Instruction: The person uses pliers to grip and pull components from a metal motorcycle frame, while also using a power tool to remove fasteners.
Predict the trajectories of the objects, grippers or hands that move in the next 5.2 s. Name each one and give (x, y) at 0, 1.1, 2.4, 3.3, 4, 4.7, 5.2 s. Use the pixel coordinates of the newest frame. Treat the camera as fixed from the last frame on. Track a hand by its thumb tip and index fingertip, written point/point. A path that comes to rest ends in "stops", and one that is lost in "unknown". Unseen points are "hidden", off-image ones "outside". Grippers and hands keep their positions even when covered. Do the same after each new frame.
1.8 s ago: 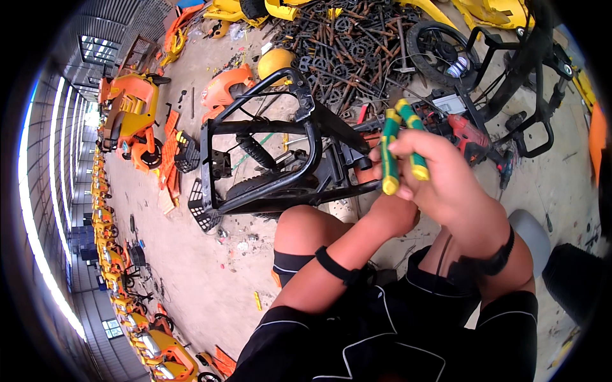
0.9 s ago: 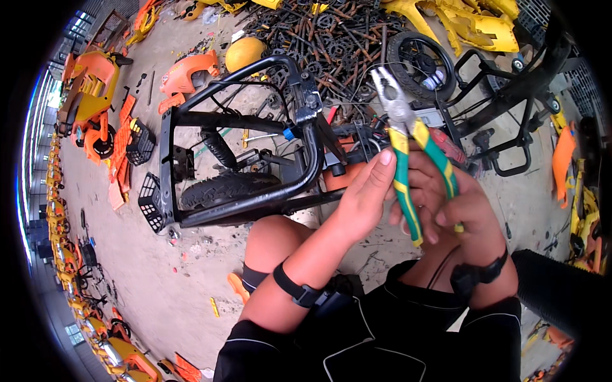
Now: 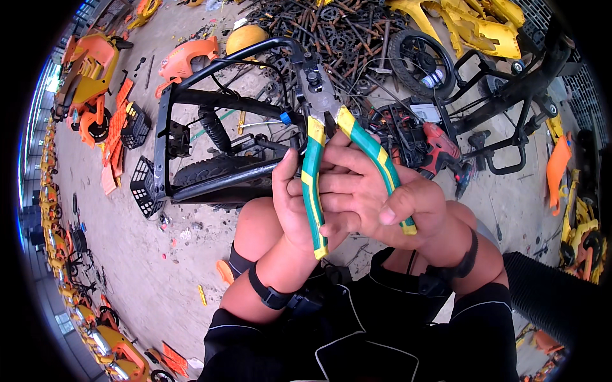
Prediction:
green and yellow pliers: (328, 124) (319, 132) (350, 121) (287, 130) (271, 133) (299, 144) (273, 131)
left hand: (286, 149)/(349, 130) (261, 167)/(353, 130) (320, 132)/(390, 116) (215, 137)/(210, 153) (221, 148)/(213, 151) (210, 141)/(208, 160) (210, 141)/(207, 157)
right hand: (391, 220)/(310, 155) (343, 223)/(275, 216) (405, 179)/(344, 194) (264, 197)/(228, 168) (225, 178)/(200, 154) (307, 200)/(250, 186) (230, 175)/(195, 153)

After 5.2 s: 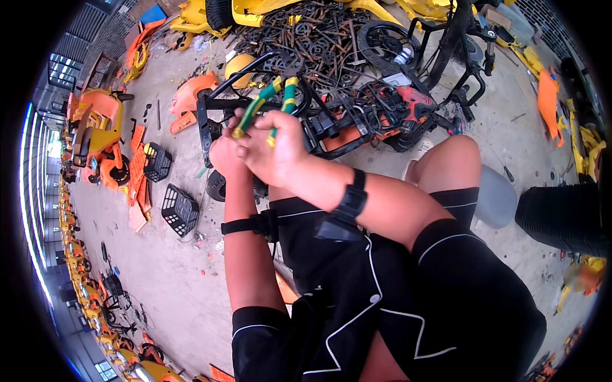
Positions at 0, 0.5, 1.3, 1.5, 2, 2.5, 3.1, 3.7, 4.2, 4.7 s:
green and yellow pliers: (281, 93) (293, 94) (285, 94) (317, 90) (295, 95) (286, 93) (294, 92) (309, 93) (317, 102) (335, 103)
left hand: (241, 124)/(239, 138) (242, 118)/(243, 132) (248, 123)/(242, 135) (242, 122)/(244, 137) (239, 123)/(240, 137) (250, 120)/(246, 133) (242, 118)/(243, 133) (245, 120)/(240, 112) (308, 136)/(354, 94) (332, 126)/(360, 92)
right hand: (261, 120)/(238, 115) (288, 129)/(265, 128) (268, 121)/(252, 121) (354, 110)/(325, 129) (303, 125)/(274, 132) (270, 123)/(255, 124) (289, 128)/(265, 129) (328, 122)/(299, 134) (328, 123)/(303, 136) (390, 63)/(383, 71)

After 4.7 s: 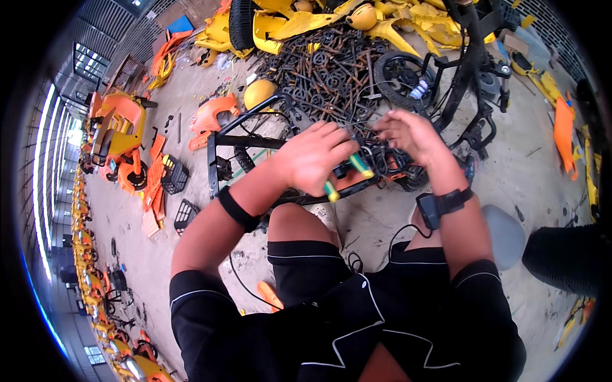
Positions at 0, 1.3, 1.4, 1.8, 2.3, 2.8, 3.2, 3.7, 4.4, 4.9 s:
green and yellow pliers: (330, 158) (334, 92) (324, 91) (311, 148) (340, 108) (323, 148) (311, 146) (335, 121) (324, 97) (335, 118)
left hand: (326, 178)/(355, 148) (361, 94)/(340, 76) (354, 82)/(329, 71) (315, 186)/(343, 164) (361, 119)/(359, 90) (336, 171)/(367, 154) (316, 189)/(348, 172) (364, 135)/(376, 108) (365, 92)/(350, 71) (366, 135)/(375, 113)
right hand: (393, 111)/(385, 118) (394, 108)/(389, 111) (388, 108)/(384, 110) (384, 114)/(380, 117) (391, 124)/(388, 127) (372, 122)/(369, 126) (363, 128)/(361, 131) (370, 124)/(368, 128) (359, 131)/(359, 136) (361, 130)/(360, 132)

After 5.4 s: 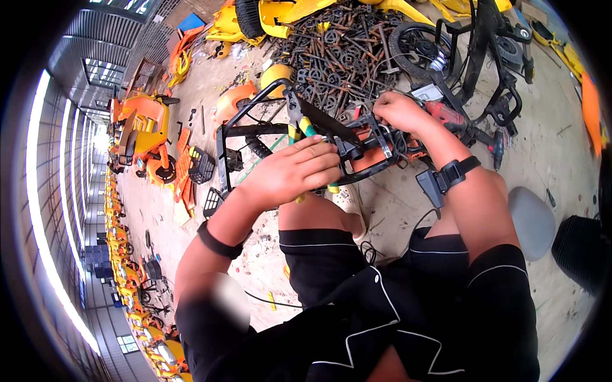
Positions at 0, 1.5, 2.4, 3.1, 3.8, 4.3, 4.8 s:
green and yellow pliers: (302, 136) (349, 76) (346, 80) (335, 77) (319, 123) (353, 147) (339, 144)
left hand: (315, 180)/(337, 168) (371, 76)/(366, 48) (373, 79)/(370, 51) (367, 79)/(365, 49) (337, 157)/(369, 126) (364, 172)/(374, 127) (334, 142)/(361, 124)
right hand: (372, 109)/(375, 112) (341, 272)/(333, 268) (353, 268)/(349, 266) (368, 166)/(364, 153) (396, 114)/(401, 107) (331, 296)/(314, 289) (325, 326)/(320, 317)

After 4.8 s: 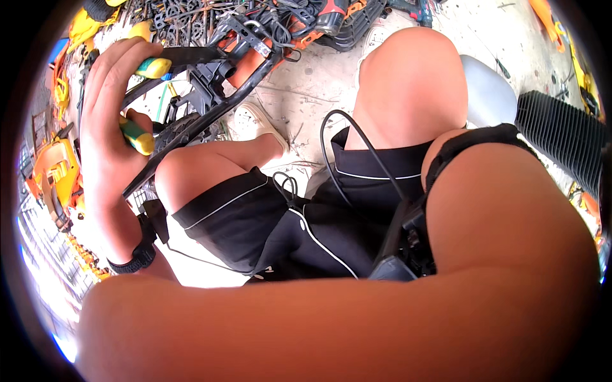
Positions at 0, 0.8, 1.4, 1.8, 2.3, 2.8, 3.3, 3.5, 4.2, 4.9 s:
green and yellow pliers: (134, 95) (120, 45) (98, 103) (123, 22) (125, 42) (93, 109) (119, 41) (106, 108) (91, 109) (113, 33)
left hand: (130, 97)/(152, 44) (174, 15)/outside (150, 135)/(151, 80) outside (181, 31)/outside (137, 154)/(140, 98) (177, 17)/outside (150, 155)/(159, 113) (139, 141)/(142, 80) (161, 1)/outside
right hand: (246, 367)/(231, 362) (254, 42)/(264, 30) (245, 33)/(249, 17) (232, 42)/(236, 29) (229, 43)/(232, 30) (235, 43)/(239, 28) (230, 44)/(235, 29) (230, 43)/(236, 30) (224, 44)/(231, 35) (226, 44)/(235, 32)

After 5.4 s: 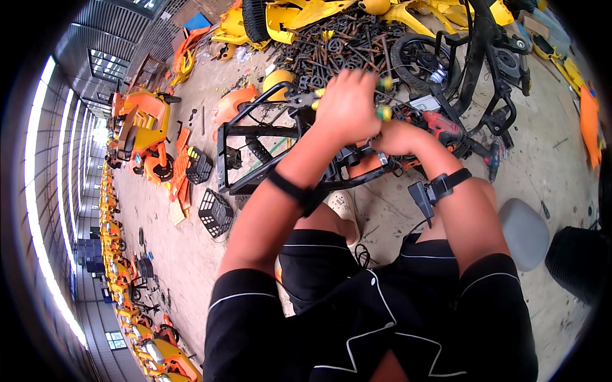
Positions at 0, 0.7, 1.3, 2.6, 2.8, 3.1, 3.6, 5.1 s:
green and yellow pliers: (331, 98) (327, 117) (311, 125) (328, 76) (331, 116) (321, 124) (328, 118) (332, 89)
left hand: (368, 108)/(371, 81) (353, 143)/(375, 111) (330, 163)/(360, 134) (364, 69)/(348, 53) (367, 138)/(375, 110) (345, 156)/(373, 128) (355, 142)/(376, 114) (370, 96)/(366, 73)

